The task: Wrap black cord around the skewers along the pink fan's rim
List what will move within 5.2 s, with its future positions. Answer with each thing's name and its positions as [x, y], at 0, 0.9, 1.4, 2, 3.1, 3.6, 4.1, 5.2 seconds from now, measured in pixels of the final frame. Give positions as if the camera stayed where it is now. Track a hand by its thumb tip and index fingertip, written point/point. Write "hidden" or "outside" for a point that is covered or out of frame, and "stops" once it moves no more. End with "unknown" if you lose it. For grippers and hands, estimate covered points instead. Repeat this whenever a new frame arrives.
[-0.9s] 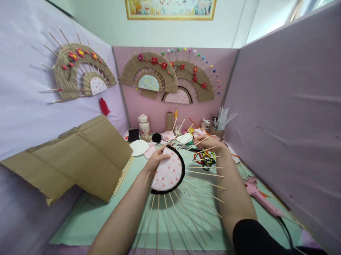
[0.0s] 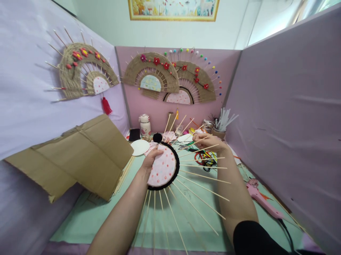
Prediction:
pink polka-dot fan with skewers: [164, 166] [171, 173] [166, 167] [167, 164] [167, 166] [166, 165] [164, 164] [160, 162]
black cord: [191, 145] [195, 138] [192, 138] [183, 154] [185, 155] [191, 146] [192, 144] [192, 151]
left hand: [164, 152]/[165, 147] [173, 159]/[175, 154] [167, 152]/[167, 149] [165, 150]/[164, 139] [165, 151]/[165, 142] [164, 150]/[164, 138] [162, 149]/[161, 139] [157, 148]/[158, 141]
right hand: [195, 142]/[198, 144] [206, 122]/[205, 123] [198, 127]/[200, 129] [178, 155]/[174, 152] [183, 150]/[183, 151] [197, 135]/[200, 138] [202, 133]/[202, 137] [210, 122]/[199, 125]

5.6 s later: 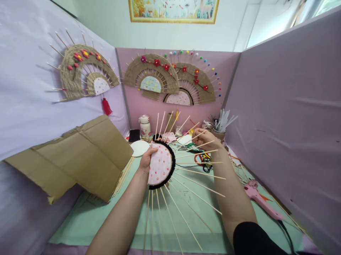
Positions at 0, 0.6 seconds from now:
black cord: [189, 148] [185, 159]
right hand: [194, 133]/[196, 134] [172, 144]/[170, 144]

